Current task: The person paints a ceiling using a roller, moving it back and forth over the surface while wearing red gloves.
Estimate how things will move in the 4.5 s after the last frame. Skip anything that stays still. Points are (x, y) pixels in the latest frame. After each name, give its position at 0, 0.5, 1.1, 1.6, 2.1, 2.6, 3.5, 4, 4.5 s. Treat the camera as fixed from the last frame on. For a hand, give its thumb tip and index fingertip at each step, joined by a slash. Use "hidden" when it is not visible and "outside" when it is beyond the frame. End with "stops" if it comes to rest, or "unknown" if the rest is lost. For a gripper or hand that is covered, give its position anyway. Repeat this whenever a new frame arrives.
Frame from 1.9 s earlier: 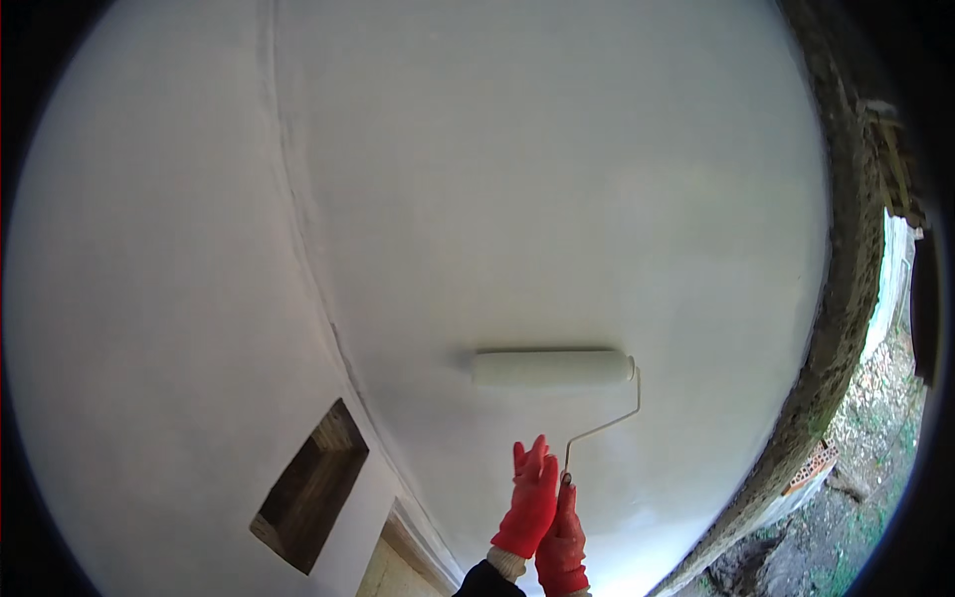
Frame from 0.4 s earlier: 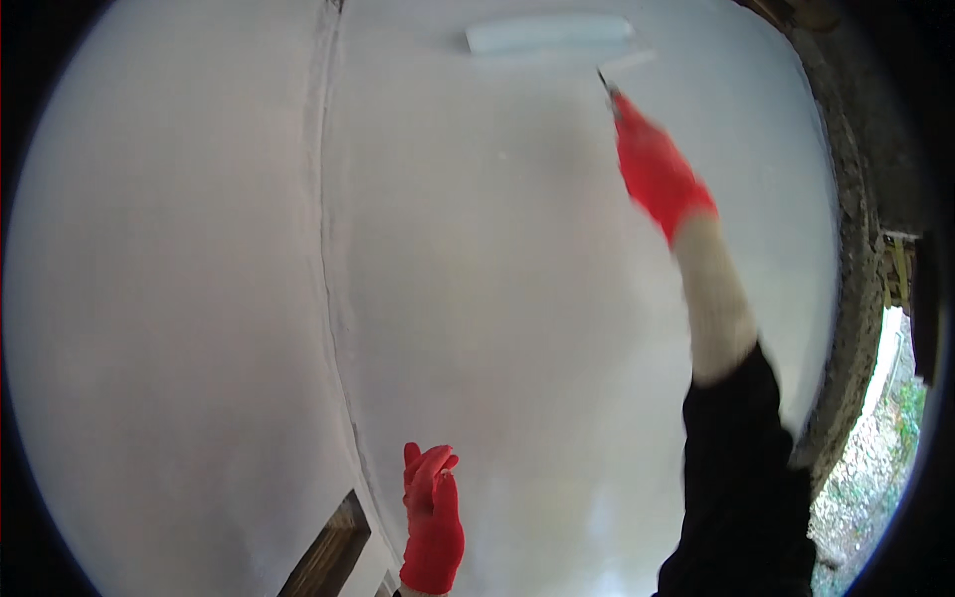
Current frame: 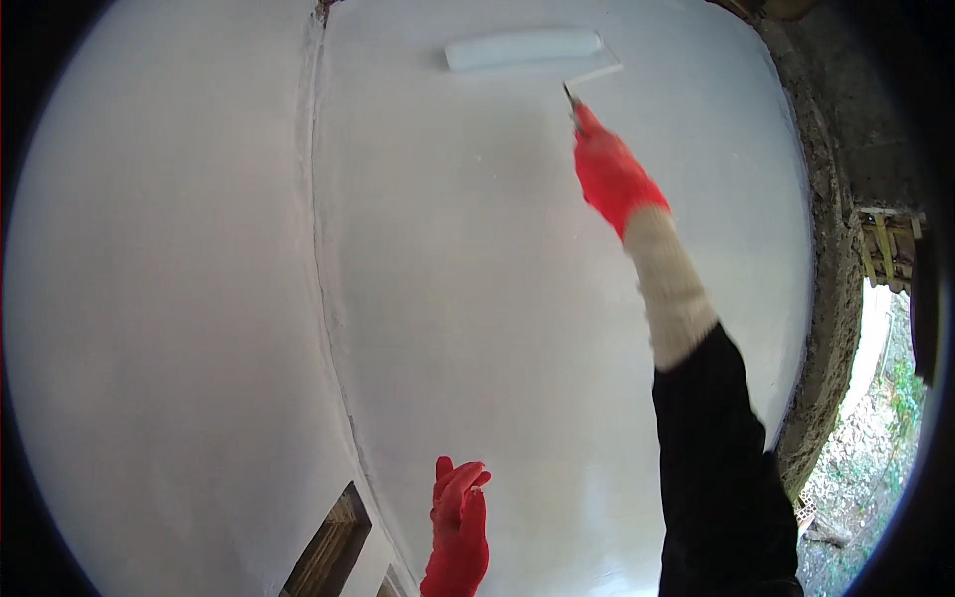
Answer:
paint roller: (528, 49) (531, 142) (558, 463) (575, 341) outside (536, 553) outside outside (502, 27)
left hand: (473, 491)/(485, 471) (462, 559)/(468, 540) outside/(513, 589) outside outside outside (447, 524)/(452, 511) (397, 542)/(402, 532) (409, 561)/(412, 550)
right hand: (583, 132)/(578, 126) (566, 274)/(574, 239) (561, 574)/(576, 549) (574, 485)/(593, 454) outside outside (538, 17)/(538, 20) (506, 6)/outside (496, 45)/(503, 35)

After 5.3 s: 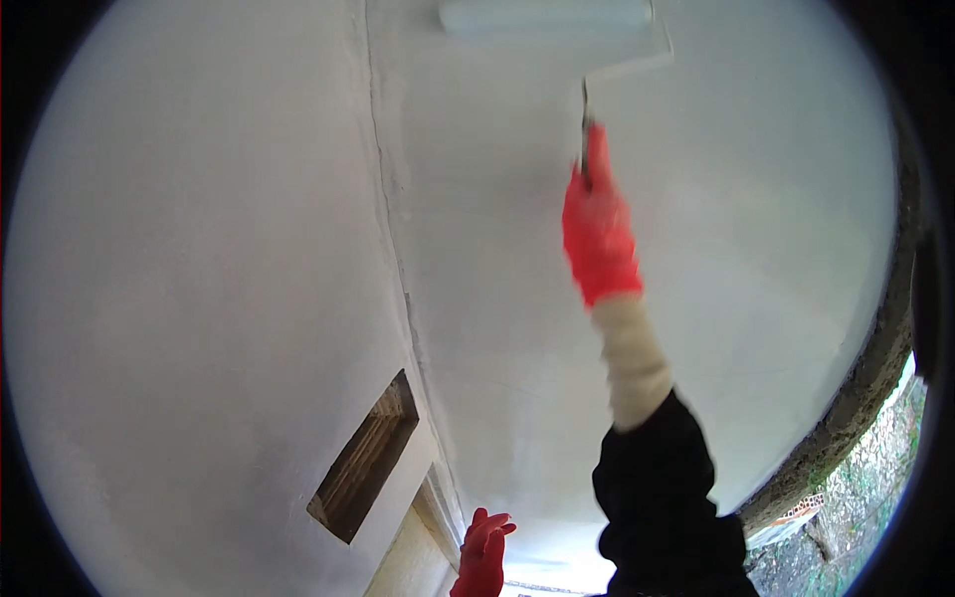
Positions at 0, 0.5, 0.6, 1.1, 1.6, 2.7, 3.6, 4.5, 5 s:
paint roller: (552, 16) (540, 120) (573, 204) (529, 499) (525, 513) outside outside (535, 381) (508, 501)
left hand: (492, 535)/(499, 521) (483, 564)/(490, 551) (485, 572)/(494, 561) outside outside (435, 479)/(429, 462) (405, 488)/(398, 473) (513, 568)/(523, 556) (510, 590)/(510, 591)
right hand: (574, 204)/(591, 172) (553, 307)/(583, 266) (551, 317)/(581, 278) (517, 574)/(534, 559) (509, 582)/(523, 570) outside outside (509, 540)/(509, 527) (496, 563)/(500, 570)

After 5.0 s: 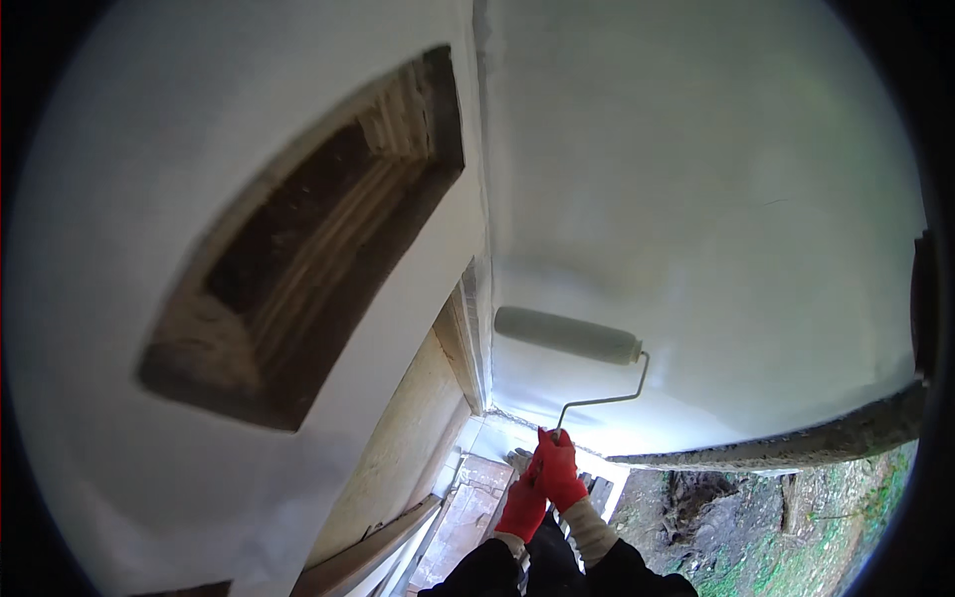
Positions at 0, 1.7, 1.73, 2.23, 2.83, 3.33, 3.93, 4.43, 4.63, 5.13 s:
paint roller: (570, 337) (575, 272) (576, 254) (560, 333) (557, 298) (616, 82) (604, 189) outside (591, 236) (569, 362)
left hand: (549, 472)/(546, 469) (538, 413)/(536, 405) (539, 405)/(537, 396) (526, 439)/(525, 437) (523, 426)/(518, 418) (570, 313)/(569, 300) (552, 376)/(545, 348) (611, 234)/(600, 205) (561, 407)/(554, 387) (535, 463)/(534, 458)
right hand: (540, 429)/(543, 441) (534, 374)/(536, 382) (536, 363)/(537, 370) (526, 405)/(527, 413) (521, 386)/(523, 395) (569, 238)/(575, 257) (555, 317)/(551, 327) (611, 141)/(611, 160) (550, 353)/(552, 362) (536, 421)/(535, 427)

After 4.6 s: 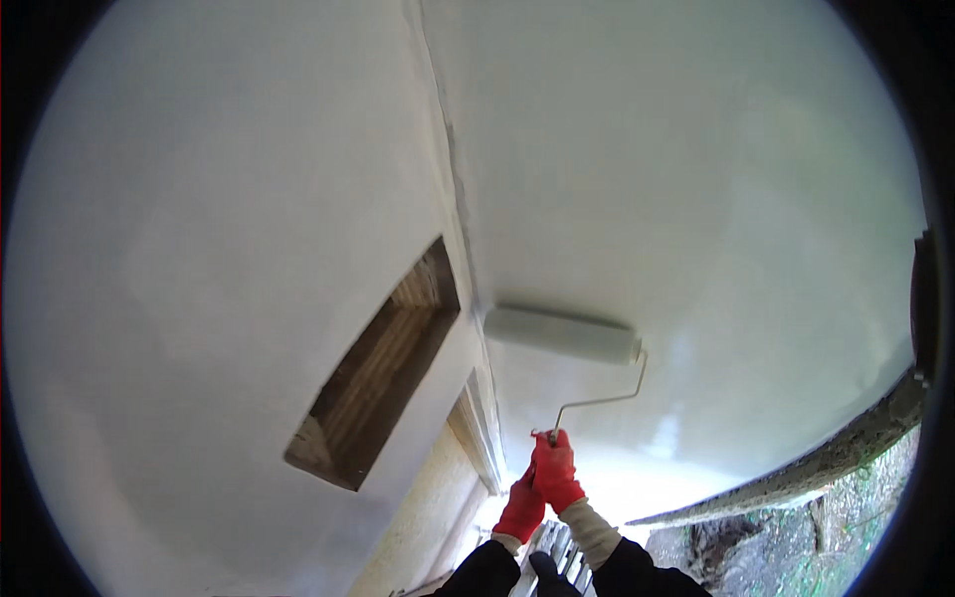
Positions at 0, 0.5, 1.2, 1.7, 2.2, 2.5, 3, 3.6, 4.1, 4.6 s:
paint roller: (564, 336) (564, 436) (569, 277) outside outside outside outside (555, 433) (539, 347) hidden
left hand: (548, 474)/(543, 458) (540, 525)/(540, 521) (530, 438)/(530, 426) (552, 216)/(574, 283) (552, 243)/(554, 280) (497, 123)/(495, 124) (488, 432)/(493, 393) (504, 556)/(507, 550) (502, 551)/(504, 543) (504, 561)/(512, 550)
right hand: (536, 432)/(538, 439) (538, 489)/(538, 494) (528, 394)/(532, 404) (567, 266)/(555, 236) (532, 304)/(549, 262) (520, 118)/(570, 87) (543, 136)/(561, 126) (516, 495)/(518, 498) (513, 467)/(510, 469) outside

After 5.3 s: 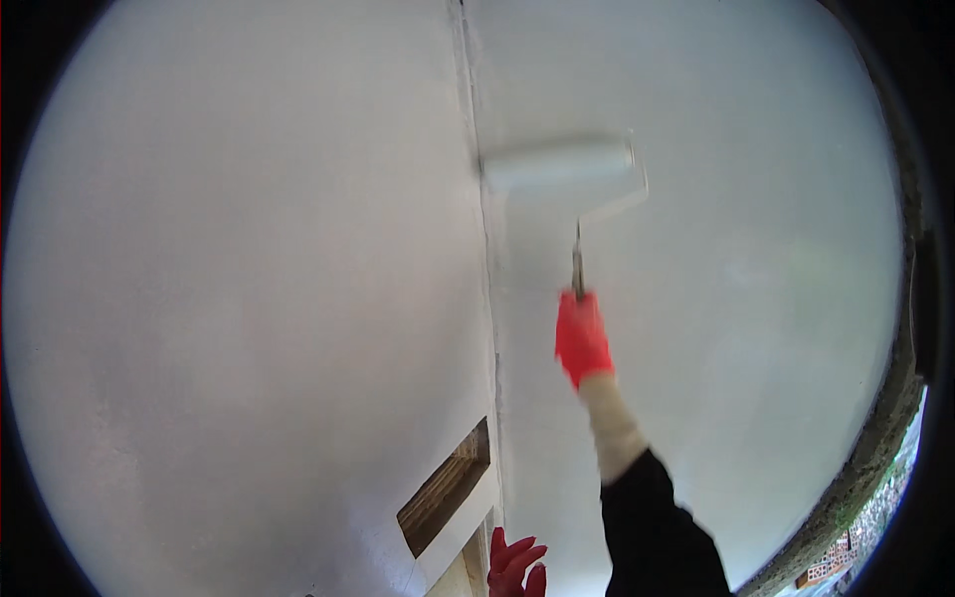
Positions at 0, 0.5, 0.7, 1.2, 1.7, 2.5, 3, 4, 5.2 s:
paint roller: (561, 164) (551, 150) (548, 124) (549, 152) (545, 143) (545, 571) (547, 490) outside (611, 111)
left hand: (540, 567)/(544, 550) (516, 562)/(518, 544) (510, 558)/(510, 540) (516, 559)/(517, 541) (521, 565)/(524, 550) outside outside (506, 481)/(504, 473) (499, 503)/(499, 495)
right hand: (569, 292)/(572, 304) (556, 272)/(563, 284) (561, 254)/(566, 269) (558, 285)/(567, 296) (554, 273)/(559, 290) outside (518, 572)/(519, 576) (522, 54)/(529, 46) (614, 88)/(596, 92)

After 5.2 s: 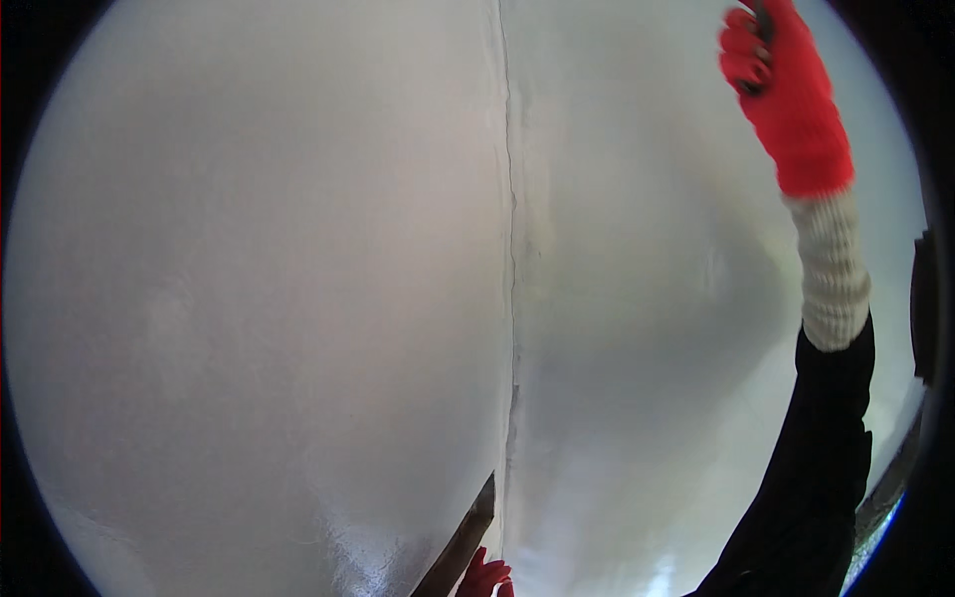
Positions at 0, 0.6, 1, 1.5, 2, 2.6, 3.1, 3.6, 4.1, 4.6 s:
paint roller: (762, 27) hidden (776, 535) outside outside outside outside outside outside outside
left hand: (511, 581)/(511, 573) outside outside outside unknown
right hand: outside (881, 475)/(865, 450) outside outside outside unknown

